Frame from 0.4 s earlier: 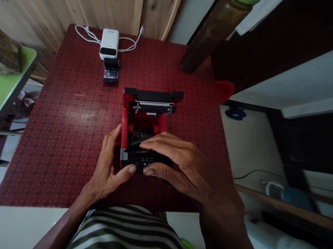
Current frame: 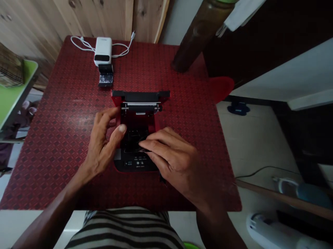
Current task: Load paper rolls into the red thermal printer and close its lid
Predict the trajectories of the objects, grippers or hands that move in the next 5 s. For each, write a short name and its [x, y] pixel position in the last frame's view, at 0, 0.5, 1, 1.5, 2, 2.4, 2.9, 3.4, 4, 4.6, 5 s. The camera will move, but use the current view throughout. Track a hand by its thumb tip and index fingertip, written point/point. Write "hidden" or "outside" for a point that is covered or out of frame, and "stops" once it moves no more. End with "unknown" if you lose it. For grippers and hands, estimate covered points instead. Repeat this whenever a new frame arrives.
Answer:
left hand: [124, 126]/[122, 111] [131, 113]/[120, 108] [127, 107]/[128, 100] [127, 137]/[119, 113] [127, 137]/[121, 114] [123, 144]/[120, 122] [121, 145]/[120, 124] [122, 145]/[120, 124] [119, 147]/[119, 125] [115, 150]/[113, 129] [115, 151]/[114, 129]
right hand: [148, 144]/[137, 150] [150, 149]/[139, 150] [147, 151]/[138, 149] [148, 155]/[142, 151] [143, 154]/[141, 146] [151, 156]/[151, 138] [157, 153]/[165, 133] [158, 152]/[165, 132] [156, 151]/[162, 129] [149, 144]/[141, 136] [136, 133]/[128, 135]

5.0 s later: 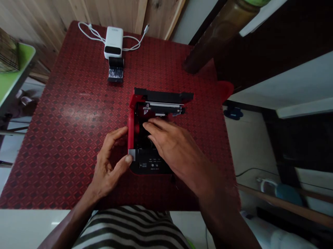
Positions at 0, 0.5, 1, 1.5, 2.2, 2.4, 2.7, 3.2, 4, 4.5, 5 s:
black paper roll with white ends: [146, 133] [145, 131] [147, 129] [223, 116] [177, 121] stops
black paper roll with white ends: hidden hidden hidden [177, 154] [177, 154] [177, 154] [177, 154] [179, 151] [212, 156] [173, 145] [247, 151]
right hand: [149, 133]/[140, 135] [148, 124]/[138, 123] [152, 130]/[143, 130] [211, 117]/[226, 113] [170, 124]/[174, 119] [168, 124]/[172, 117] [184, 136]/[184, 124] [176, 154]/[170, 146] [191, 163]/[195, 148] [168, 154]/[166, 140] [262, 156]/[232, 129]

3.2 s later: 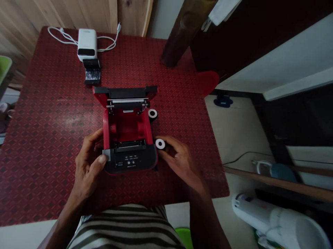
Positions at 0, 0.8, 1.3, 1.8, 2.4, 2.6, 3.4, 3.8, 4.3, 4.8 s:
red and black thermal printer: [129, 132] [129, 131] [129, 130] [128, 131] [127, 130] [128, 129] [127, 130] [127, 129] [128, 130] [122, 136]
black paper roll with white ends: [160, 145] [175, 145] [137, 140] [188, 136] [122, 136] [123, 129] [125, 133] [124, 132] stops
left hand: [106, 152]/[105, 129] [109, 151]/[106, 130] [108, 154]/[107, 131] [109, 153]/[107, 130] [109, 153]/[106, 131] [109, 154]/[107, 131] [110, 155]/[106, 130] [110, 154]/[106, 129] [103, 150]/[104, 129] [97, 98]/[104, 98]
right hand: [158, 149]/[152, 142] [159, 155]/[160, 140] [135, 149]/[130, 136] [200, 139]/[176, 117] [128, 135]/[118, 130] [129, 135]/[114, 118] [130, 127]/[122, 130] [130, 128]/[120, 129] [126, 136]/[122, 148] [139, 143]/[130, 152]

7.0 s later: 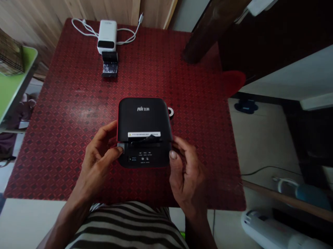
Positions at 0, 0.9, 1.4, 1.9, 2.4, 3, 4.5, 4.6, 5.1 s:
red and black thermal printer: [144, 132] [143, 127] stops
black paper roll with white ends: [139, 126] [139, 126] [140, 122] [138, 120] [138, 123] [155, 133] [181, 145] [174, 148] [175, 147]
right hand: [170, 154]/[169, 137] [170, 152]/[170, 135] [144, 133]/[134, 134] [144, 118]/[135, 119] [143, 125]/[136, 121] [152, 147]/[150, 133] [172, 147]/[173, 141] [169, 150]/[166, 143] [175, 154]/[178, 139]

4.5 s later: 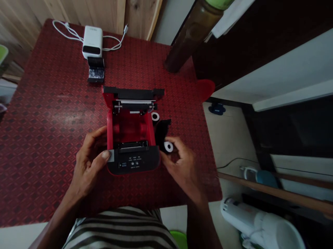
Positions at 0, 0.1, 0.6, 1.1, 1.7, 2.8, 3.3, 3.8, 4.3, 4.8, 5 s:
black paper roll with white ends: [155, 118] [155, 118] [155, 118] [161, 122] [170, 122] [160, 146] [158, 146] [165, 146] [156, 144] [161, 150] [171, 157]
black paper roll with white ends: [167, 147] [161, 150] [159, 148] stops
right hand: [159, 149]/[160, 144] [157, 153]/[154, 146] [163, 156]/[164, 142] [155, 124]/[153, 119] [174, 122]/[171, 114] [166, 149]/[167, 128] [156, 155]/[150, 139] [157, 148]/[157, 139] [164, 171]/[156, 129] [172, 154]/[164, 133] [177, 158]/[171, 141]

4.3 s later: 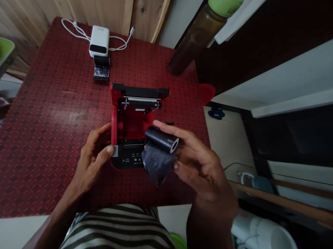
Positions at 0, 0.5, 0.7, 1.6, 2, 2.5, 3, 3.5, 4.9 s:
black paper roll with white ends: [162, 140] [167, 146] [176, 152] [173, 156] [168, 155] [169, 154] [187, 149] [194, 150] [134, 131]
right hand: [169, 165]/[162, 126] [177, 149]/[169, 130] [182, 153]/[175, 138] [173, 149]/[173, 149] [168, 148]/[168, 152] [168, 148]/[168, 146] [202, 155]/[187, 143] [203, 139]/[186, 138] [138, 129]/[129, 122]

